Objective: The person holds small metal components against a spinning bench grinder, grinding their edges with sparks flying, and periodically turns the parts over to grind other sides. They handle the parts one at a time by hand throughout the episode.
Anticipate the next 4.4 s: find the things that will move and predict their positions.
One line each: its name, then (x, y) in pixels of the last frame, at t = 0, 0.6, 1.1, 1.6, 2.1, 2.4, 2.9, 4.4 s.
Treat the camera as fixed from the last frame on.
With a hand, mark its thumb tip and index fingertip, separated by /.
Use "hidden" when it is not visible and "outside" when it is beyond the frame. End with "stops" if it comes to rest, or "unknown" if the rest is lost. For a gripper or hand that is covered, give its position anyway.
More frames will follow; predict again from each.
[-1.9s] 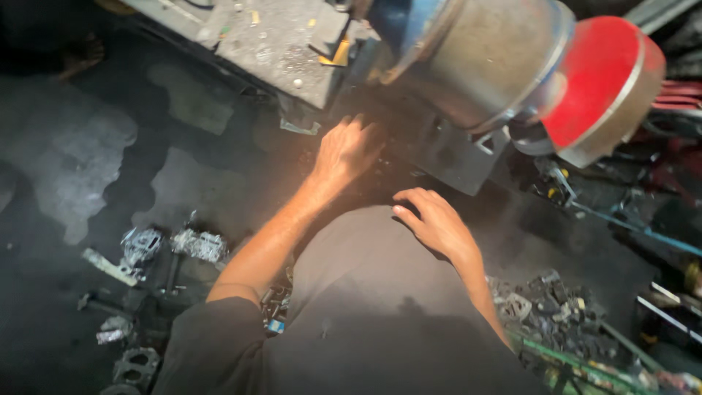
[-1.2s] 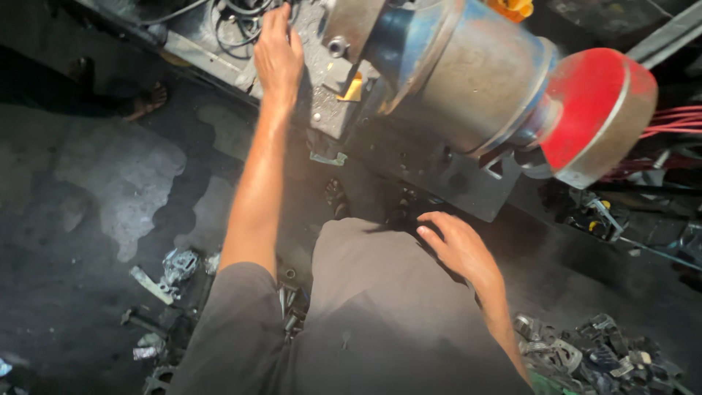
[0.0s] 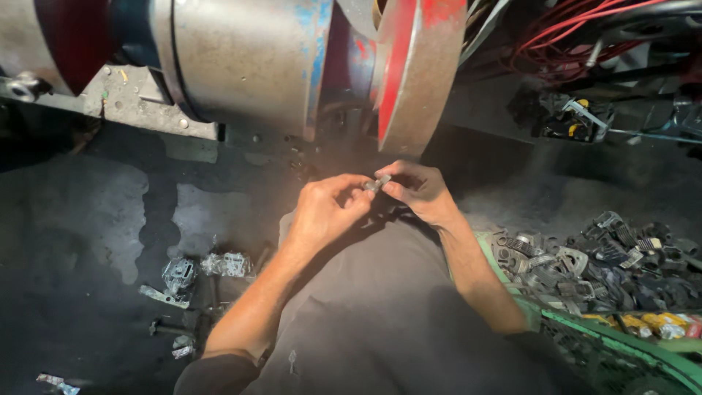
small metal component: (376, 184) (397, 167) (395, 158) (401, 165) (408, 172) (399, 163) (393, 155) hidden
left hand: (368, 196)/(366, 178) (392, 178)/(391, 174) (387, 171)/(385, 166) (382, 162)/(379, 153) (392, 194)/(385, 184) (394, 174)/(392, 170) (384, 164)/(383, 158) (383, 163)/(380, 157)
right hand: (387, 187)/(382, 178) (406, 161)/(408, 154) (404, 150)/(402, 149) (405, 146)/(401, 139) (410, 172)/(408, 168) (413, 157)/(411, 151) (408, 146)/(406, 135) (408, 147)/(405, 137)

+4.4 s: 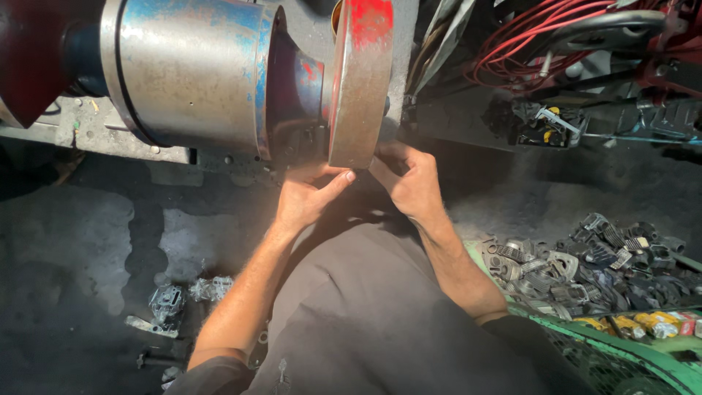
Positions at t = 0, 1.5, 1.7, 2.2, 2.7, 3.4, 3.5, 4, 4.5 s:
small metal component: hidden hidden hidden (367, 182) (362, 172) (372, 191) (370, 183) (359, 169) hidden
left hand: (349, 178)/(347, 173) (349, 176)/(348, 172) (348, 171)/(347, 167) (357, 201)/(354, 191) (353, 182)/(354, 176) (353, 209)/(347, 197) (358, 202)/(352, 193) (352, 179)/(353, 174) (350, 179)/(350, 170)
right hand: (371, 161)/(368, 152) (370, 161)/(368, 155) (370, 159)/(369, 152) (379, 180)/(375, 177) (370, 164)/(369, 160) (379, 186)/(376, 181) (383, 181)/(379, 179) (370, 162)/(370, 157) (375, 164)/(372, 160)

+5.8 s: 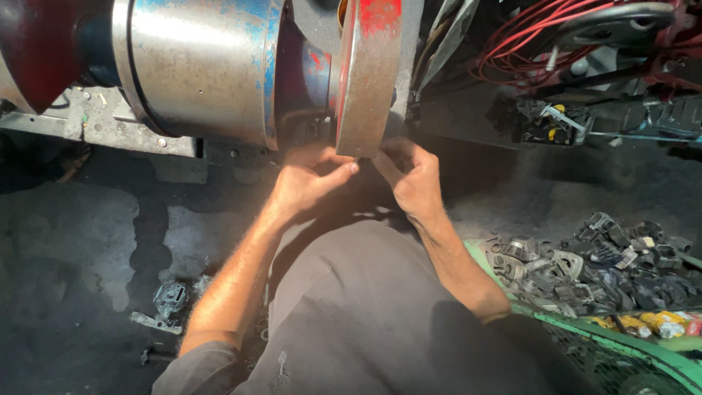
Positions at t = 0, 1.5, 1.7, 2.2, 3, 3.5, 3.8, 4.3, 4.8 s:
small metal component: hidden (374, 173) (375, 170) (367, 167) (372, 175) (364, 166) (368, 170) (374, 177) (363, 164)
left hand: (353, 169)/(352, 163) (356, 189)/(352, 178) (364, 188)/(359, 180) (359, 176)/(358, 171) (357, 197)/(352, 186) (358, 175)/(358, 171) (354, 168)/(352, 162) (362, 196)/(354, 189) (358, 173)/(358, 169)
right hand: (376, 156)/(375, 152) (381, 171)/(380, 168) (386, 169)/(384, 167) (381, 157)/(384, 149) (380, 173)/(378, 172) (377, 156)/(378, 152) (376, 154)/(374, 142) (384, 175)/(383, 174) (376, 154)/(375, 144)

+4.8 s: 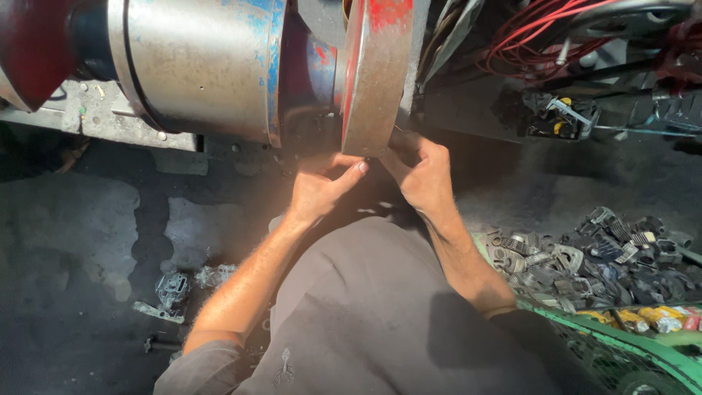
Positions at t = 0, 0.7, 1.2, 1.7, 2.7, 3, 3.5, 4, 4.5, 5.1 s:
small metal component: (367, 160) (383, 173) (371, 161) hidden hidden (377, 166) (372, 162) (376, 165) (379, 168) (367, 153)
left hand: (363, 170)/(362, 164) (363, 195)/(360, 184) (363, 171)/(363, 164) (358, 166)/(355, 158) (359, 161)/(359, 156) (360, 183)/(354, 175) (366, 173)/(366, 168) (360, 159)/(358, 152) (374, 180)/(371, 173) (359, 161)/(359, 156)
right hand: (382, 151)/(381, 140) (390, 171)/(387, 168) (381, 152)/(382, 146) (383, 156)/(381, 149) (380, 148)/(378, 141) (384, 163)/(378, 164) (382, 152)/(379, 147) (381, 149)/(380, 142) (391, 163)/(388, 161) (380, 149)/(376, 140)

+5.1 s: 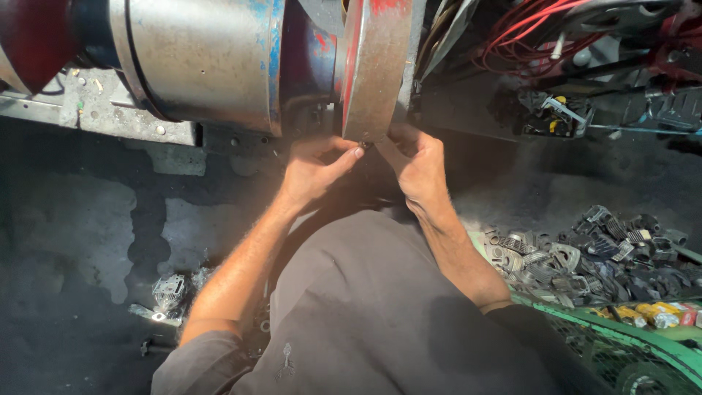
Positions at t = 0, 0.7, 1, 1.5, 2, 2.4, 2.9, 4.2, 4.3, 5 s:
small metal component: (365, 145) (377, 166) (366, 163) (367, 156) (361, 147) (360, 141) (374, 156) (374, 157) (377, 162) (367, 152)
left hand: (358, 153)/(357, 149) (365, 183)/(358, 176) (363, 175)/(361, 169) (365, 166)/(361, 165) (356, 160)/(353, 154) (350, 153)/(345, 146) (365, 174)/(359, 166) (359, 174)/(355, 161) (361, 182)/(356, 171) (360, 161)/(360, 155)
right hand: (378, 141)/(374, 132) (383, 171)/(378, 165) (377, 162)/(376, 158) (377, 147)/(376, 143) (370, 142)/(367, 142) (370, 141)/(368, 134) (385, 157)/(382, 151) (376, 161)/(373, 156) (378, 165)/(375, 162) (377, 147)/(375, 141)

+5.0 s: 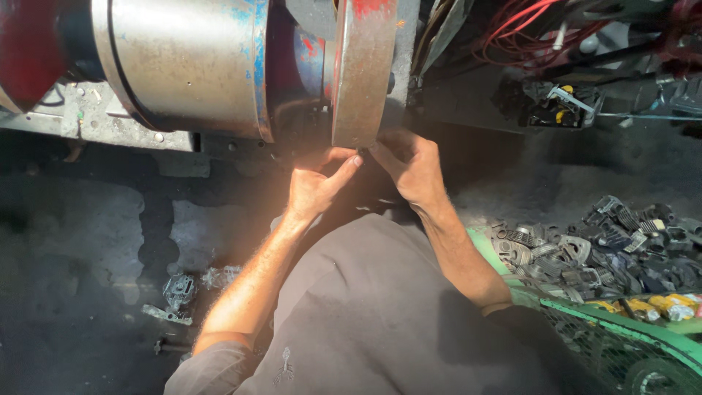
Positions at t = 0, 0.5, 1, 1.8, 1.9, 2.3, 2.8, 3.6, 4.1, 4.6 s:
left hand: (357, 162)/(357, 155) (354, 158)/(350, 151) (361, 171)/(358, 161) (353, 156)/(351, 150) (353, 154)/(351, 147) (358, 179)/(353, 169) (362, 162)/(363, 157) (353, 158)/(349, 151) (365, 164)/(365, 159) (354, 159)/(354, 151)
right hand: (374, 147)/(372, 141) (373, 146)/(369, 141) (380, 153)/(377, 150) (371, 141)/(370, 135) (372, 142)/(368, 136) (383, 162)/(378, 153) (378, 146)/(378, 141) (375, 147)/(371, 140) (382, 150)/(381, 147) (372, 143)/(372, 137)

